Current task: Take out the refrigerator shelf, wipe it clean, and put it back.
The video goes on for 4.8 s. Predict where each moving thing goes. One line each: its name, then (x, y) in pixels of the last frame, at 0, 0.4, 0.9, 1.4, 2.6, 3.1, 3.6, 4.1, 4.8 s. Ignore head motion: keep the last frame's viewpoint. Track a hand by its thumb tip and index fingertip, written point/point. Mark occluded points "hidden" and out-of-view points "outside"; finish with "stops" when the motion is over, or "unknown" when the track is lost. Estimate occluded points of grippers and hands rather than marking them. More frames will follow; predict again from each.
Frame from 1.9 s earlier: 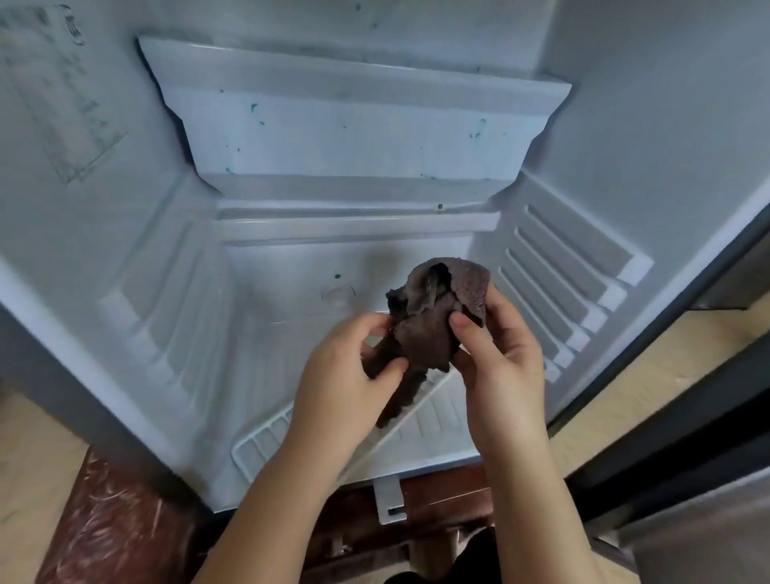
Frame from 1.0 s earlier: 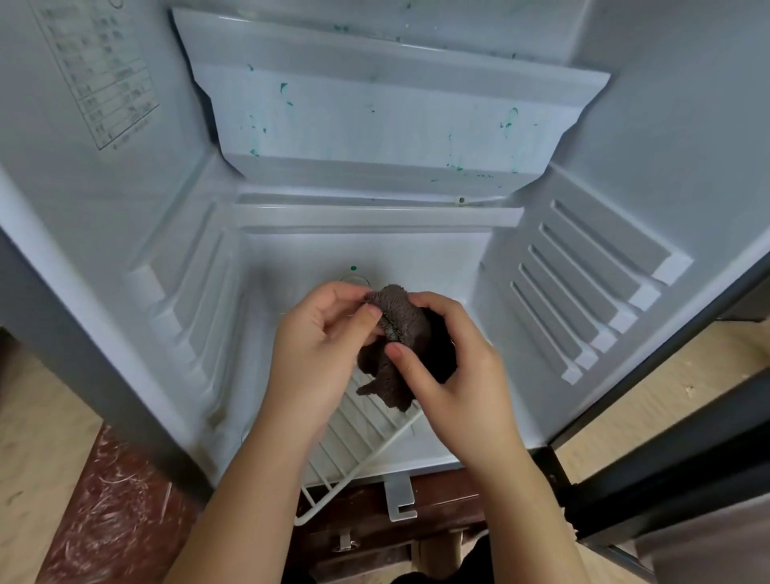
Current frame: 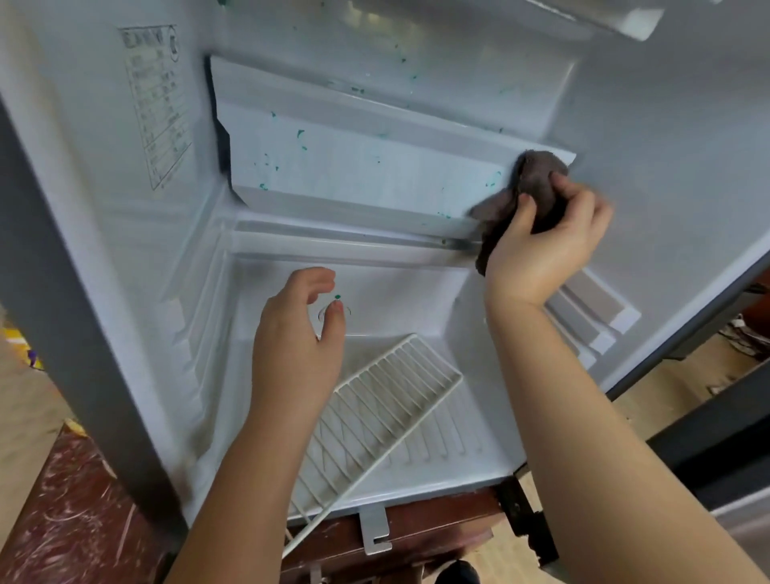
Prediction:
dark brown cloth: (527, 199) (386, 180) (469, 204) (246, 121) (468, 250) (345, 247) (256, 233) (469, 251) (398, 274)
left hand: (335, 300)/(336, 272) (301, 305)/(311, 288) (299, 305)/(305, 285) (318, 336)/(314, 323) (331, 343)/(332, 335) (303, 338)/(307, 329) (309, 341)/(309, 337) (314, 339)/(318, 336) (328, 326)/(337, 320)
right hand: (528, 201)/(546, 188) (395, 187)/(398, 161) (481, 185)/(497, 173) (267, 134)/(244, 99) (479, 256)/(489, 237) (361, 242)/(356, 222) (279, 237)/(261, 215) (490, 255)/(476, 230) (417, 279)/(401, 241)

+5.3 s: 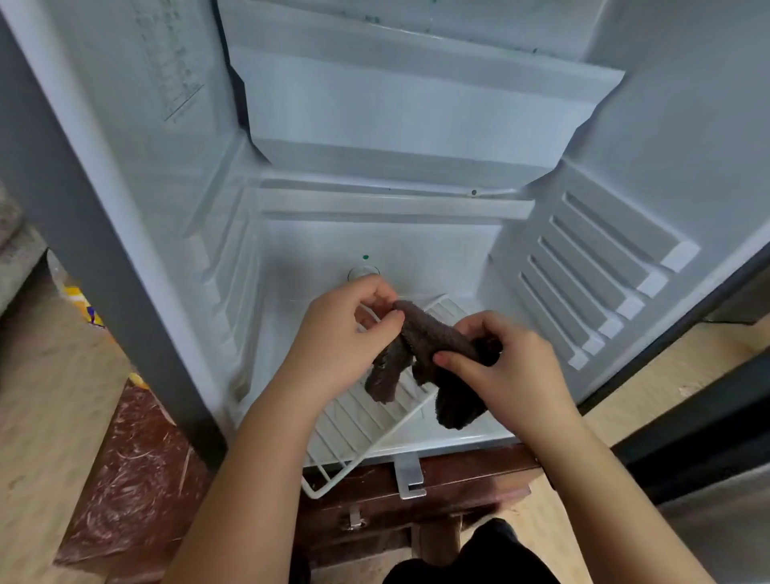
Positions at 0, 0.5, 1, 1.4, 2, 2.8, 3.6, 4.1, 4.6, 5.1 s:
dark brown cloth: (427, 355) (398, 334) (514, 268) (504, 209) (496, 281) (449, 203) (364, 199) (346, 266) (325, 289) (361, 298)
left hand: (402, 312)/(404, 310) (348, 269)/(348, 270) (374, 269)/(375, 271) (373, 277)/(383, 278) (367, 291)/(380, 295) (346, 287)/(352, 286) (328, 297)/(344, 300) (338, 323)/(347, 324) (334, 345)/(351, 345) (340, 311)/(343, 302)
right hand: (434, 355)/(448, 342) (454, 368)/(452, 362) (558, 182)/(559, 186) (511, 219)/(509, 194) (502, 220)/(503, 217) (425, 235)/(404, 179) (318, 204)/(289, 176) (288, 188)/(264, 174) (366, 248)/(339, 255) (391, 250)/(361, 255)

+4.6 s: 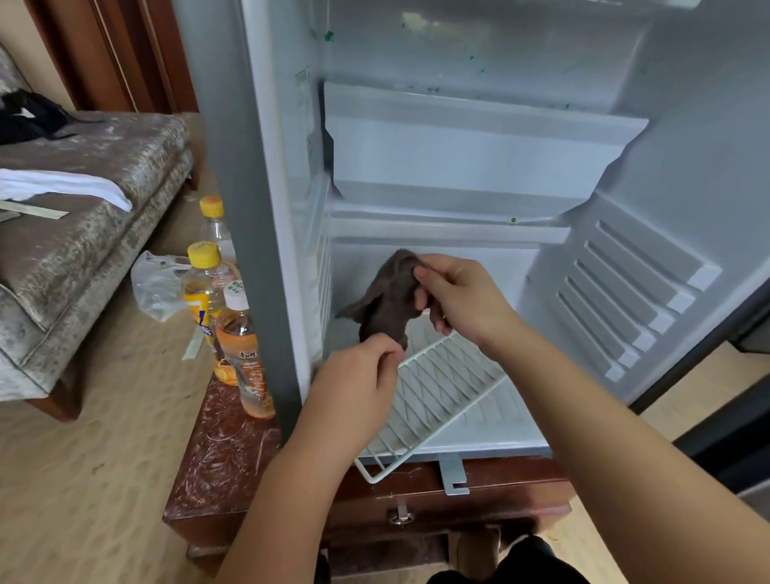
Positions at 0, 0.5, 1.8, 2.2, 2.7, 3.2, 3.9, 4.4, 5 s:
dark brown cloth: (387, 301) (417, 309) (348, 269) (400, 276) (436, 348) (454, 343) (434, 331) (458, 322) (450, 228)
left hand: (395, 347)/(408, 348) (398, 320)/(400, 313) (389, 315)/(389, 315) (398, 322)/(401, 317) (416, 328)/(410, 314) (446, 339)/(434, 311) (411, 318)/(429, 303) (434, 305)/(446, 284) (392, 296)/(402, 287)
right hand: (421, 267)/(399, 273) (443, 269)/(419, 273) (357, 232)/(353, 222) (418, 251)/(430, 242) (449, 317)/(456, 310) (469, 315)/(474, 298) (435, 329)/(438, 312) (451, 328)/(481, 300) (462, 243)/(460, 212)

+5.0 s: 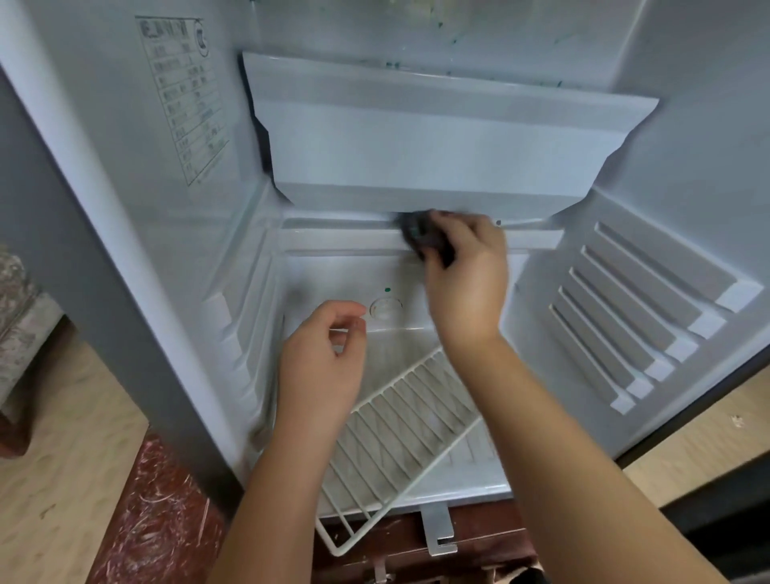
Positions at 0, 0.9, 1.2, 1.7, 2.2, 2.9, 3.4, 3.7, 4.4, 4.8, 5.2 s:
dark brown cloth: (425, 235) (577, 71) (505, 61) (327, 36) (261, 31) (386, 334) (408, 362) (379, 360) (493, 387) (531, 433) (542, 520)
white wire shelf: (391, 434) (391, 434) (391, 434) (391, 434) (391, 434) (391, 434) (391, 434) (391, 434) (420, 442) (430, 555) hidden
left hand: (357, 320)/(368, 309) (367, 310)/(380, 297) (381, 313)/(400, 299) (373, 315)/(394, 308) (375, 322)/(393, 316) (350, 382)/(347, 358) (374, 366)/(368, 372) (382, 335)/(387, 344) (437, 491)/(391, 374) (449, 576)/(394, 456) unknown
right hand: (439, 252)/(436, 216) (606, 42)/(598, 69) (539, 25)/(521, 73) outside/(331, 52) outside/(261, 37) (411, 303)/(403, 302) (428, 291)/(416, 283) (386, 366)/(371, 348) (493, 371)/(524, 349) (526, 410)/(542, 378) (560, 498)/(540, 460)

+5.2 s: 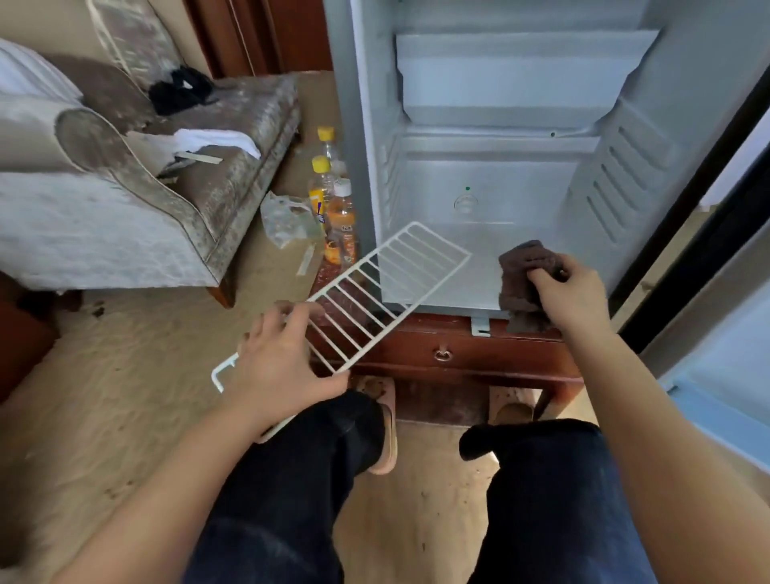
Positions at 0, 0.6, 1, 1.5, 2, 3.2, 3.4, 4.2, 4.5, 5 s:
dark brown cloth: (526, 283) (455, 248) (416, 220) (408, 259) (440, 380) (413, 240) (399, 273) (390, 249) (412, 257) (390, 253)
white wire shelf: (349, 315) (221, 274) (235, 251) (232, 264) (210, 293) (237, 277) (233, 279) (224, 287) stops
left hand: (349, 376)/(326, 310) (246, 326)/(204, 280) (252, 296)/(209, 261) (247, 312)/(206, 273) (237, 344)/(196, 294) (251, 326)/(213, 291) (251, 331)/(212, 293) (253, 339)/(208, 296) stops
right hand: (534, 266)/(532, 257) (457, 238)/(469, 226) (420, 224)/(410, 214) (417, 258)/(406, 257) (446, 355)/(429, 343) (412, 238)/(405, 229) (401, 277)/(395, 272) (397, 266)/(385, 246) (419, 266)/(410, 246) (396, 264)/(385, 254)

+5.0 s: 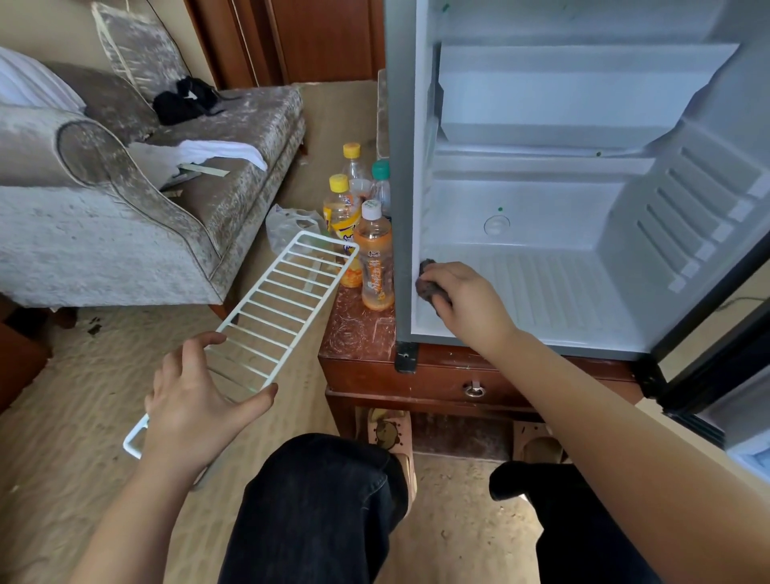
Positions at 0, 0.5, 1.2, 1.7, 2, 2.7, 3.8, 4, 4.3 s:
dark brown cloth: (428, 283) (445, 293) (427, 280) (443, 292) (403, 332) (501, 373) (615, 303) (601, 287) (579, 295)
white wire shelf: (255, 337) (258, 339) (253, 332) (255, 334) (252, 332) (252, 386) (531, 295) (513, 285) (510, 287)
left hand: (280, 389)/(227, 337) (275, 392)/(227, 337) (277, 386)/(223, 333) (277, 387)/(225, 335) (277, 383)/(224, 331) (280, 455)/(225, 380) (541, 336)/(513, 282) (528, 321)/(506, 271) (519, 326)/(499, 271)
right hand: (435, 295)/(423, 284) (452, 285)/(447, 270) (422, 274)/(421, 253) (440, 278)/(448, 263) (400, 338)/(397, 321) (509, 368)/(500, 352) (618, 303)/(631, 286) (605, 282)/(618, 268) (578, 286)/(587, 272)

